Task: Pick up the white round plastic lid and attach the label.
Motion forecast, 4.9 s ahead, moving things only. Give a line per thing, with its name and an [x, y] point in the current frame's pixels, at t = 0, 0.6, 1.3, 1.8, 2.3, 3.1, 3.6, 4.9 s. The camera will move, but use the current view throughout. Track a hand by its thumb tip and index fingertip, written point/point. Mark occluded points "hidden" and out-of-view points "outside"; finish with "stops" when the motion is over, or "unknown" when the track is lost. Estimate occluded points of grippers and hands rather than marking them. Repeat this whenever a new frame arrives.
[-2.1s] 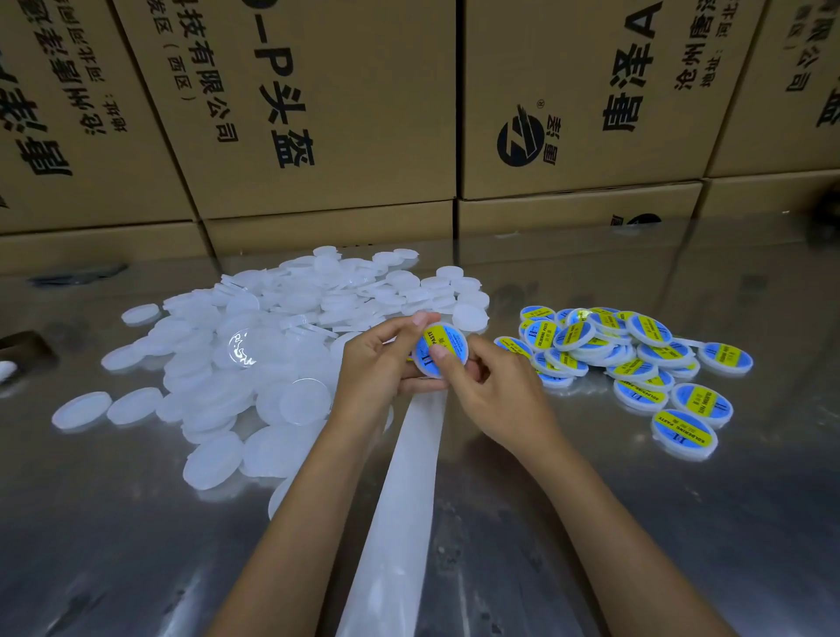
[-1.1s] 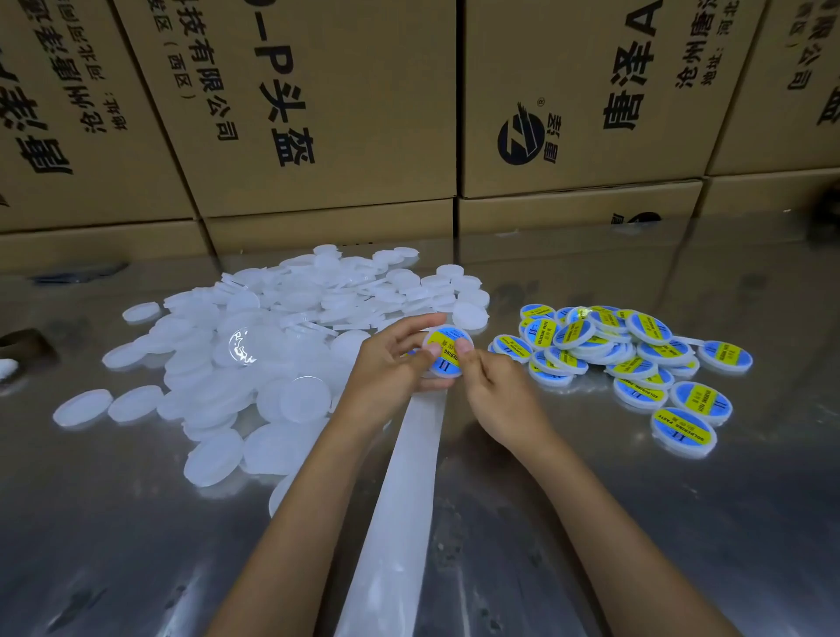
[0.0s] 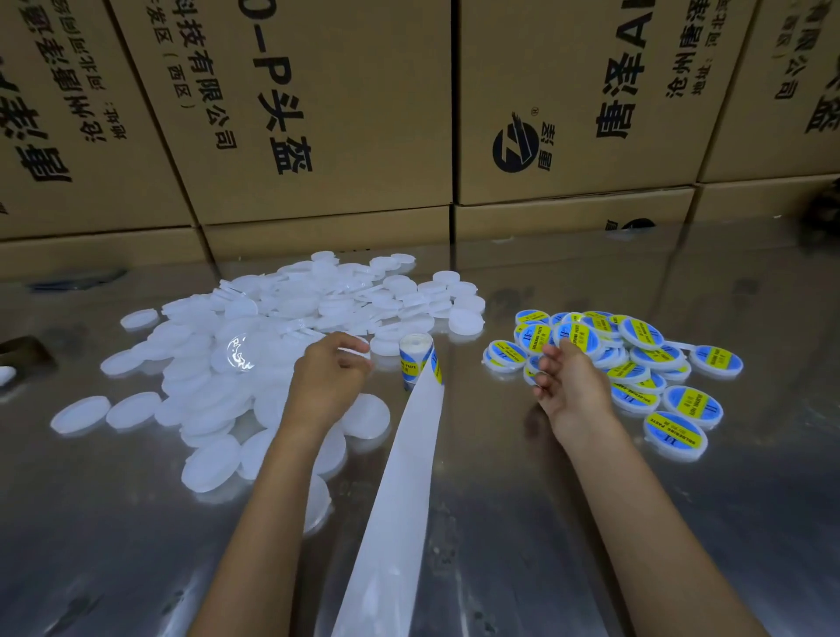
white round lid with blue-yellow label: [577, 340] [594, 412] stops
white round plastic lid: [365, 416] [371, 405] [392, 347] [396, 348] [392, 359] [432, 346] stops
round blue-yellow label: hidden hidden [431, 373] [437, 386] [430, 411] [441, 348] stops
left hand: [358, 366]/[369, 349] [385, 403]/[372, 381] [395, 337]/[401, 337] [400, 339]/[406, 337] [386, 345]/[398, 344] [415, 333]/[436, 314] [420, 340]/[441, 316] [434, 343]/[425, 333]
right hand: [556, 341]/[541, 348] [487, 354]/[475, 355] [428, 381]/[434, 355] [429, 386]/[452, 379] [425, 412]/[443, 409] [431, 351]/[458, 344] [431, 349]/[458, 345] [420, 359]/[455, 376]

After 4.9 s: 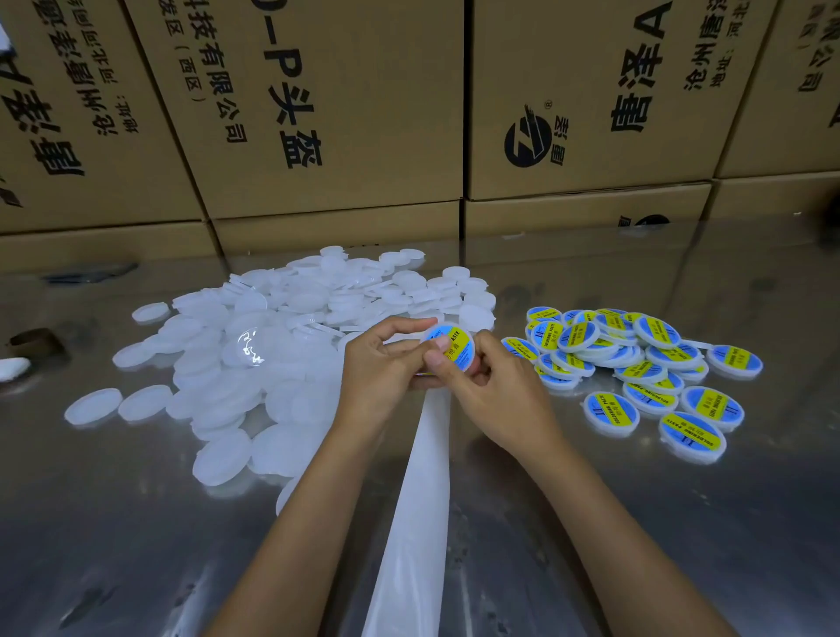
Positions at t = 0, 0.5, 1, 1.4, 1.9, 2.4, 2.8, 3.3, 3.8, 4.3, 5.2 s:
white round plastic lid: [449, 348] [466, 350] [451, 344] [437, 360] [558, 312] [648, 332] stops
white round plastic lid: hidden hidden hidden hidden hidden [388, 378] [382, 376] [385, 345] [442, 346] [396, 354] [405, 358]
round blue-yellow label: [449, 348] [466, 350] [451, 344] [437, 360] [558, 312] [648, 330] stops
left hand: [446, 340]/[437, 330] [457, 352]/[459, 323] [447, 342]/[445, 311] [432, 334]/[437, 330] [441, 354]/[441, 306] [376, 337]/[390, 318] [381, 370]/[380, 355] [404, 361]/[385, 314] [447, 338]/[450, 329] [394, 338]/[393, 334] [402, 339]/[395, 333]
right hand: [433, 355]/[467, 373] [485, 330]/[488, 377] [451, 335]/[467, 384] [447, 349]/[467, 394] [561, 324]/[538, 341] [611, 327]/[594, 333] [526, 333]/[518, 350] [486, 339]/[485, 365] [454, 349]/[453, 376] [475, 361]/[461, 328] [447, 368]/[463, 360]

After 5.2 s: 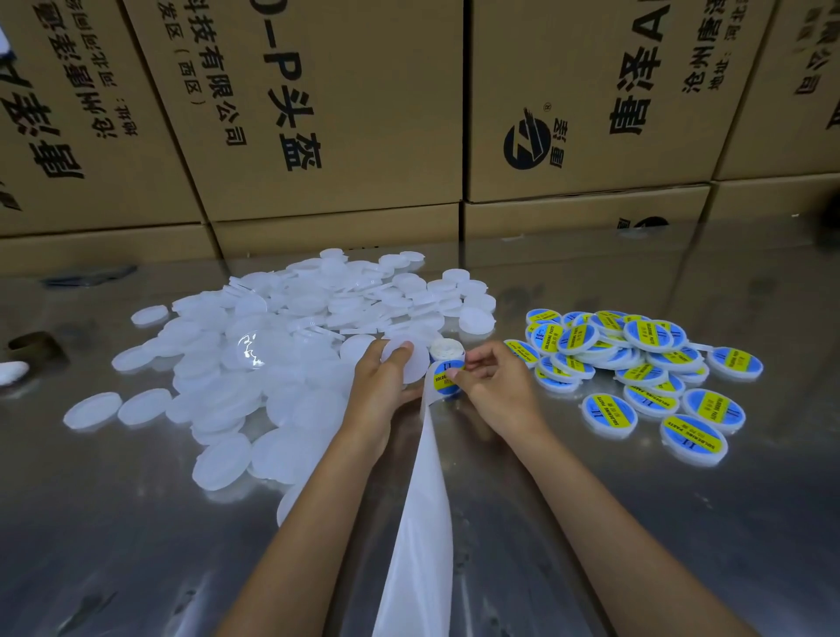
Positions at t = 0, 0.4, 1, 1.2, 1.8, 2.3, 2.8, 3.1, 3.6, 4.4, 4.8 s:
white round plastic lid: [406, 361] [406, 361] [406, 361] [406, 361] [412, 345] [455, 349] [456, 350] [450, 346] [460, 354] [450, 359] [459, 357]
round blue-yellow label: [448, 378] [450, 376] [452, 375] [448, 380] [480, 340] [459, 349] [456, 350] [450, 346] [460, 354] [450, 359] [459, 357]
left hand: [403, 342]/[396, 336] [405, 344]/[402, 337] [406, 342]/[396, 336] [405, 347]/[406, 342] [400, 352]/[414, 332] [438, 334]/[460, 316] [438, 340]/[463, 313] [439, 337]/[456, 310] [453, 344]/[470, 316] [439, 330]/[447, 330] [457, 354]/[457, 326]
right hand: [448, 371]/[464, 363] [449, 368]/[464, 357] [451, 371]/[470, 373] [447, 383]/[467, 387] [476, 342]/[492, 341] [449, 353]/[476, 344] [447, 350]/[476, 346] [442, 349]/[487, 332] [481, 328]/[490, 369] [460, 339]/[471, 378] [483, 329]/[487, 380]

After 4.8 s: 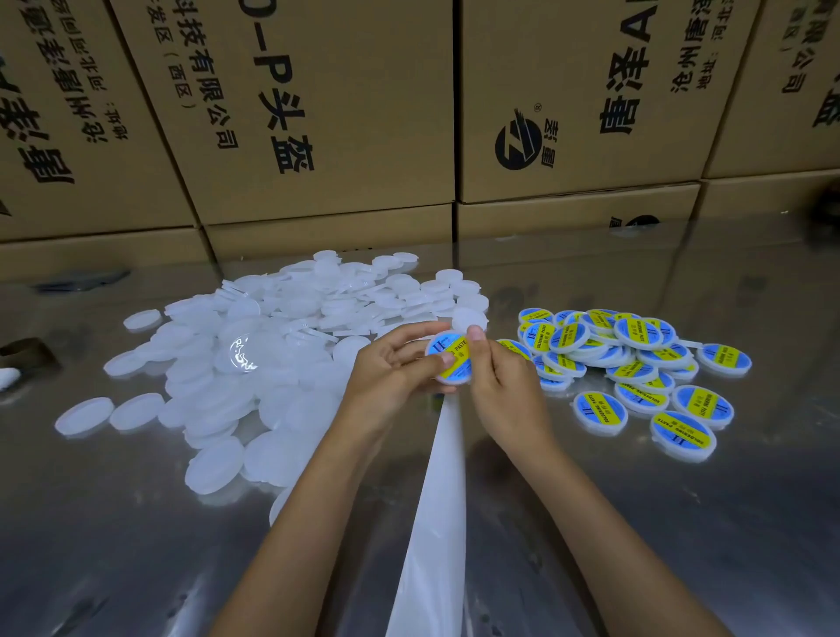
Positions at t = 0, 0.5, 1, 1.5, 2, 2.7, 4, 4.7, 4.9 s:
white round plastic lid: [450, 357] [449, 350] [548, 344] [652, 337] stops
white round plastic lid: hidden hidden hidden [382, 378] [379, 371] [403, 350] [415, 341] [435, 335] [446, 335]
label roll with white backing strip: [435, 364] [435, 364] [435, 364] [435, 364] [435, 364] [433, 370] [423, 380] [421, 394] [421, 394]
round blue-yellow label: [450, 357] [449, 350] [548, 343] [652, 336] stops
round blue-yellow label: hidden hidden hidden hidden hidden hidden [430, 395] [453, 340] [457, 341]
left hand: [448, 354]/[448, 327] [452, 364]/[447, 321] [404, 349]/[412, 329] [383, 373]/[380, 356] [387, 359]/[389, 364] [399, 348]/[403, 346] [409, 330]/[409, 340] [410, 344]/[429, 320] [423, 345]/[444, 322]
right hand: [473, 329]/[478, 380] [460, 337]/[468, 379] [590, 336]/[577, 344] [544, 341]/[533, 342] [482, 363]/[470, 345] [438, 381]/[440, 359] [418, 397]/[451, 398] [446, 342]/[464, 342] [445, 340]/[476, 341]

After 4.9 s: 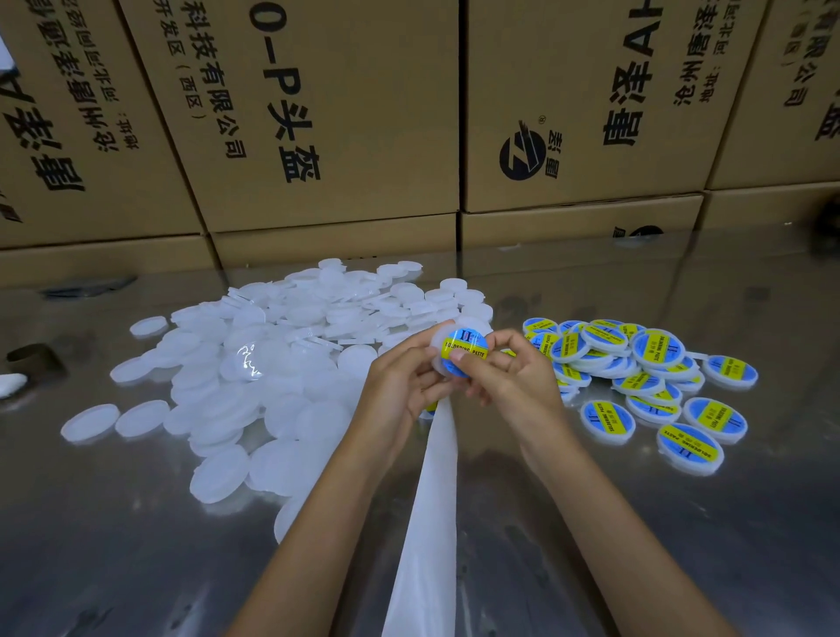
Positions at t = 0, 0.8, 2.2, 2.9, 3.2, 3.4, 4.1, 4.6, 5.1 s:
white round plastic lid: [453, 345] [457, 348] [445, 359] [458, 368] [451, 370] [436, 369] [444, 363] [433, 378] [624, 311]
round blue-yellow label: [463, 352] [460, 349] [446, 359] [459, 368] [451, 371] [436, 369] [444, 363] [433, 378] [624, 311]
left hand: [429, 355]/[450, 332] [439, 352]/[454, 327] [441, 348]/[427, 343] [447, 359]/[454, 333] [447, 362]/[448, 341] [431, 350]/[432, 341] [446, 362]/[442, 332] [422, 336]/[434, 347] [405, 340]/[423, 330]
right hand: [452, 351]/[482, 352] [449, 350]/[480, 348] [432, 370]/[475, 379] [480, 347]/[485, 384] [471, 345]/[471, 384] [426, 378]/[472, 403] [457, 357]/[467, 401] [442, 372]/[454, 411] [621, 326]/[602, 340]

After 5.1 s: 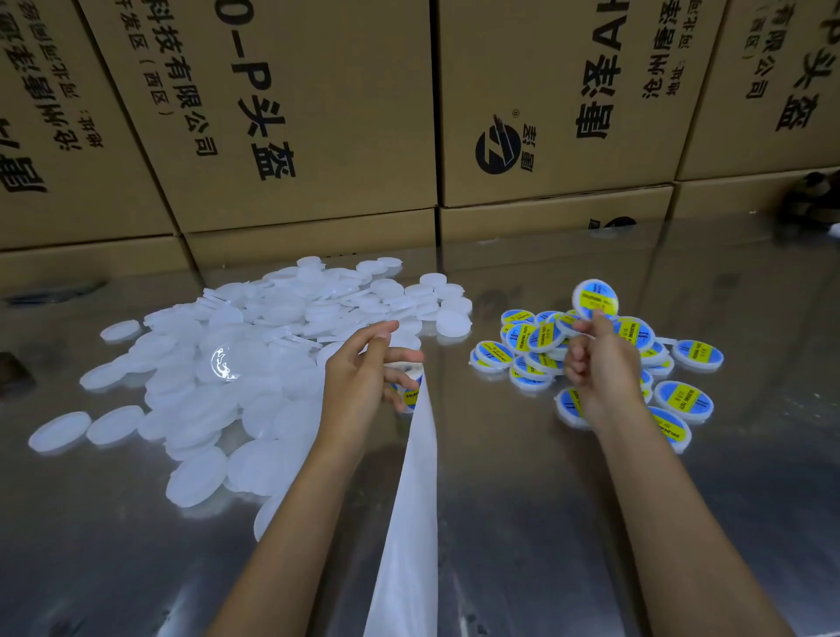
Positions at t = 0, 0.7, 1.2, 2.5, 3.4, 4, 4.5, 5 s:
white round plastic lid: hidden hidden hidden [447, 322] [359, 348] [369, 351] [364, 350] [398, 339]
label roll with white backing strip: [408, 389] [408, 389] [408, 389] [408, 389] [407, 381] [414, 374] [406, 367] [412, 381]
round blue-yellow label: hidden hidden hidden hidden [410, 393] [423, 392] [423, 416] [435, 345]
left hand: [381, 334]/[400, 324] [366, 343]/[387, 330] [326, 345]/[344, 332] [436, 329]/[445, 297] [398, 356]/[368, 331] [411, 364]/[379, 325] [402, 360]/[370, 327] [379, 321]/[405, 304]
right hand: [593, 314]/[575, 328] [584, 326]/[579, 319] [467, 352]/[466, 360] [456, 328]/[438, 347] [417, 396]/[414, 368] [412, 394]/[444, 388] [426, 419]/[444, 418] [432, 344]/[449, 349]

